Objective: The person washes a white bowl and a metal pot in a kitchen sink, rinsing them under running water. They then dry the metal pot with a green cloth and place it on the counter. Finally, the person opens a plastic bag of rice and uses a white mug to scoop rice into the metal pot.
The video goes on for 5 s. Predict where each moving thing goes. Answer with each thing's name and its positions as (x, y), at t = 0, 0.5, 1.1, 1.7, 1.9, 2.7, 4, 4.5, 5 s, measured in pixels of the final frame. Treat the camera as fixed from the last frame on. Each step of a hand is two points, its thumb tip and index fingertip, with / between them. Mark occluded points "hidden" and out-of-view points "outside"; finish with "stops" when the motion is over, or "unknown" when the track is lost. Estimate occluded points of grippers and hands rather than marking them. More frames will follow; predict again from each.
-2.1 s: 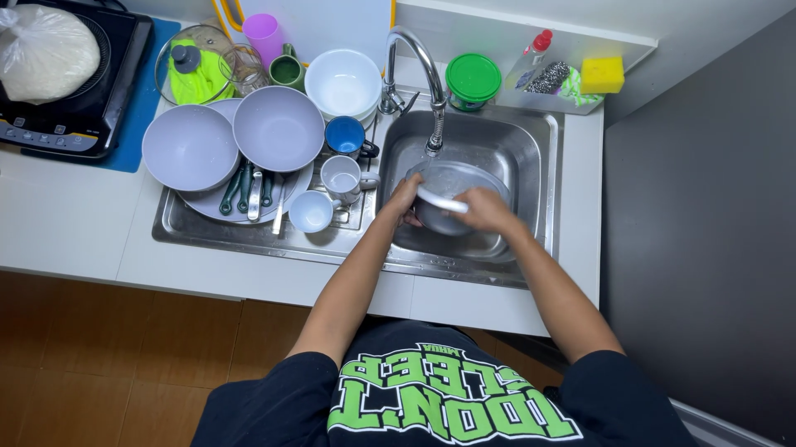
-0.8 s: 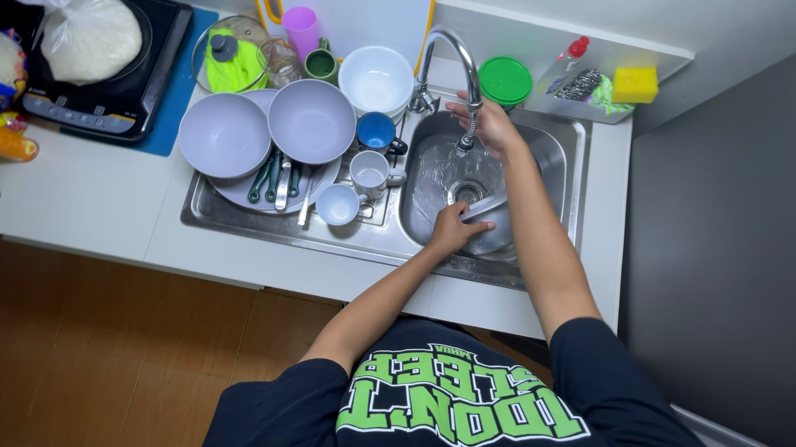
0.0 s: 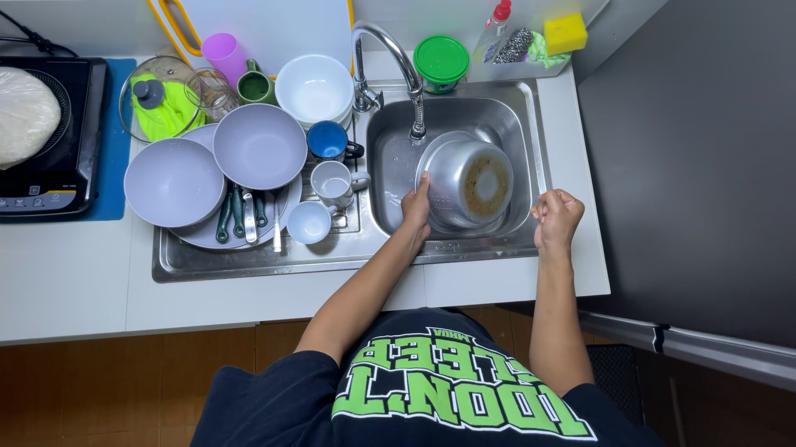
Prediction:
metal pot: (465, 181) (482, 178) (479, 197) (463, 190) (460, 191) (488, 221) (338, 291) (389, 291) (335, 257)
left hand: (425, 173)/(435, 183) (470, 196)/(454, 195) (461, 214)/(457, 211) (417, 188)/(431, 193) (413, 189)/(427, 196) (500, 273)/(475, 268) (249, 361)/(244, 362) (158, 344)/(150, 332) (44, 217)/(51, 217)
right hand: (545, 194)/(542, 204) (530, 199)/(535, 202) (532, 191)/(529, 195) (524, 224)/(518, 244) (515, 246)/(508, 257) (551, 233)/(543, 201) (393, 339)/(390, 302) (434, 323)/(434, 329) (380, 306)/(384, 277)

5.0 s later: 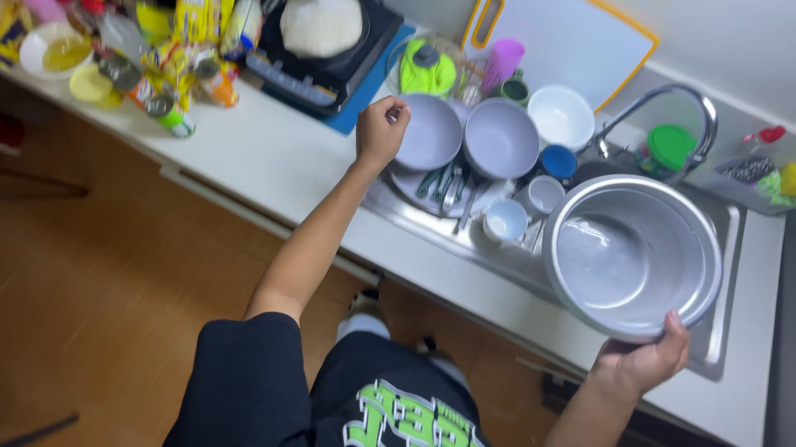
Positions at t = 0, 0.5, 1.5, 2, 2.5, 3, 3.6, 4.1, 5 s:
metal pot: (633, 257) (571, 201) (533, 202) (549, 191) (522, 177) (523, 190) (533, 220) (564, 214) (717, 286)
glass lid with gray knob: (425, 66) (438, 62) (439, 34) (375, 129) (332, 154) (344, 145) stops
neon green cloth: (427, 73) (427, 73) (427, 73) (427, 73) (427, 73) (427, 73) (436, 72) outside (701, 200)
left hand: (408, 109)/(404, 111) (433, 52)/(426, 23) (437, 8)/(433, 1) (376, 108)/(371, 93) (337, 146)/(329, 133) (350, 137)/(340, 124) (431, 46)/(429, 31) outside (716, 196)/(740, 163)
right hand: (675, 316)/(674, 296) (615, 243)/(611, 229) (563, 239)/(572, 236) (576, 235)/(581, 218) (557, 213)/(559, 197) (558, 231)/(560, 218) (559, 263)/(566, 255) (581, 263)/(594, 253) (761, 345)/(750, 313)

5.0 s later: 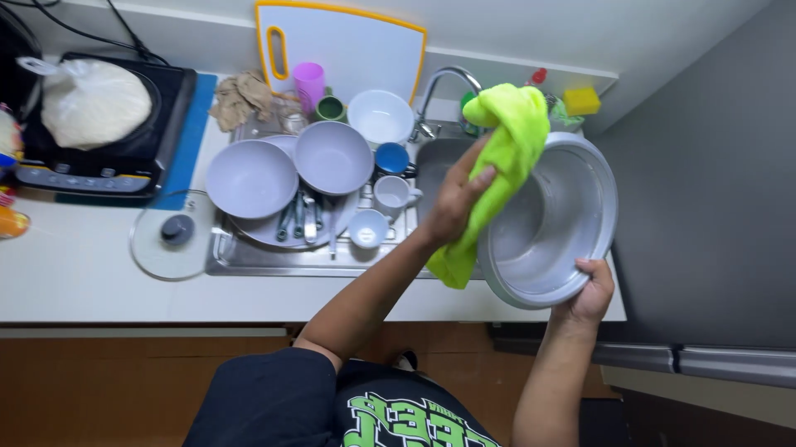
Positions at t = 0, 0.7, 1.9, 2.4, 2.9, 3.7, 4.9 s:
metal pot: (547, 221) (558, 237) (600, 169) (586, 189) (628, 134) (609, 154) (595, 146)
neon green cloth: (500, 161) (485, 230) (533, 183) (594, 123) (560, 160) (543, 118) (520, 134)
left hand: (491, 171)/(502, 130) (547, 168)/(561, 177) (517, 152)/(537, 144) (593, 128)/(600, 94) (592, 175)/(552, 138) (531, 102)/(548, 87) (533, 107)/(536, 91)
right hand: (589, 258)/(578, 231) (603, 242)/(587, 227) (639, 187)/(627, 174) (629, 186)/(608, 175) (643, 182)/(627, 169) (682, 158)/(669, 165) (655, 154)/(650, 149)

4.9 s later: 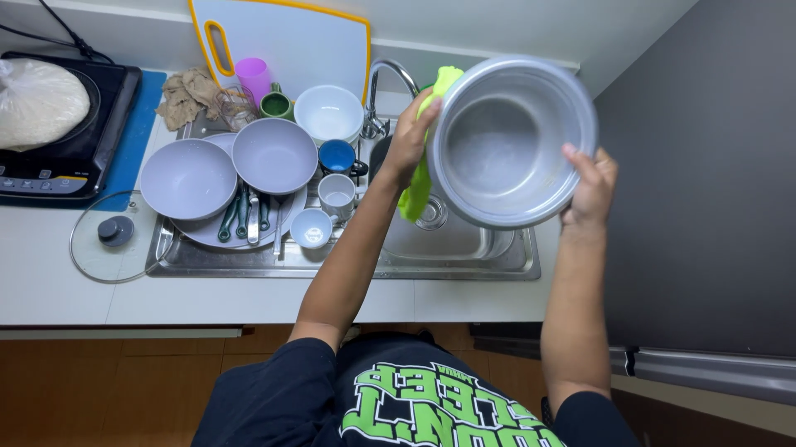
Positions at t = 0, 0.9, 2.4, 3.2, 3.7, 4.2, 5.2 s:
metal pot: (511, 142) (505, 153) (477, 198) (515, 186) (511, 172) (491, 193) (531, 145)
neon green cloth: (429, 130) (427, 190) (473, 270) (440, 147) (433, 118) (454, 170) (467, 232)
left hand: (436, 103)/(446, 86) (442, 173)/(428, 144) (458, 171)/(474, 173) (445, 118)/(458, 105) (442, 91)/(447, 70) (512, 155)/(522, 150) (477, 184)/(496, 199)
right hand: (568, 149)/(566, 144) (492, 215)/(497, 205) (551, 180)/(536, 188) (569, 198)/(563, 217) (522, 205)/(542, 230) (515, 216)/(534, 234) (563, 179)/(573, 178)

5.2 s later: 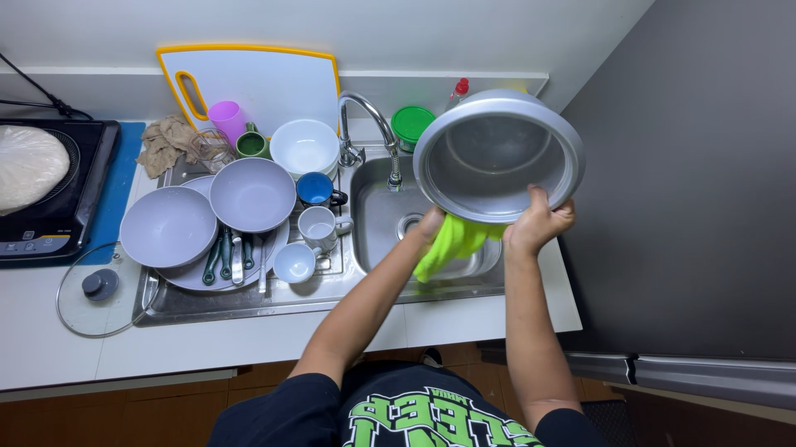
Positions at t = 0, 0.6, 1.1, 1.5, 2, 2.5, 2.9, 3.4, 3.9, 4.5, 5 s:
metal pot: (499, 156) (534, 220) (604, 275) (575, 263) (464, 265) (408, 300) (440, 308) (449, 302) (298, 333) (145, 370) (4, 379)
neon green cloth: (455, 242) (442, 174) (521, 165) (519, 209) (528, 231) stops
left hand: (456, 196)/(477, 209) (426, 153)/(441, 140) (515, 138)/(520, 123) (514, 206)/(522, 205) (406, 266)/(406, 264) (342, 310)/(343, 306) (376, 327)/(377, 319) (398, 325)/(390, 323) (221, 389)/(218, 399) outside outside
right hand: (534, 187)/(543, 185) (562, 249)/(570, 247) (632, 312)/(641, 306) (615, 292)/(622, 280) (507, 272)/(516, 271) (456, 314)/(455, 311) (496, 313)/(495, 304) (511, 301)/(506, 291) (350, 332)/(342, 325) (190, 389)/(205, 394) (77, 421)/(86, 417)

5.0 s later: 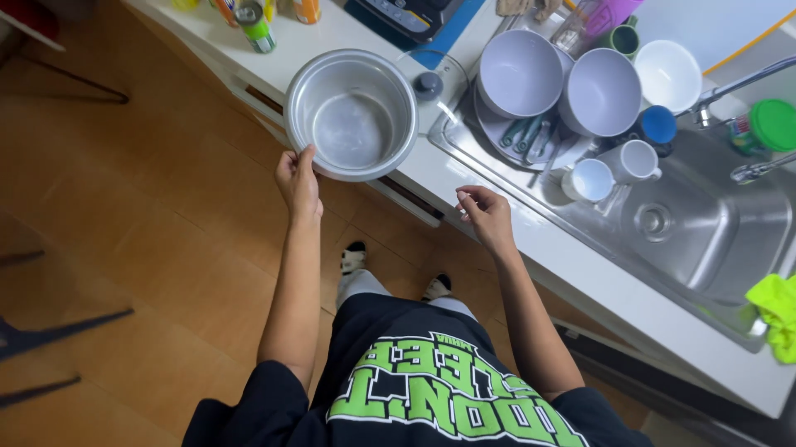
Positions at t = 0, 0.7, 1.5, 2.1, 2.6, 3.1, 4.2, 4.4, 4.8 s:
metal pot: (351, 114) (351, 75) (345, 85) stops
left hand: (310, 149)/(307, 162) (312, 116)/(312, 120) (531, 264)/(533, 269) (699, 406)/(699, 404) outside outside outside (663, 434)/(636, 430) (593, 329)/(591, 337)
right hand: (460, 193)/(456, 194) (420, 201)/(429, 223) (543, 352)/(606, 347) outside outside outside (678, 442)/outside (638, 392)/(630, 407) (616, 316)/(599, 323)

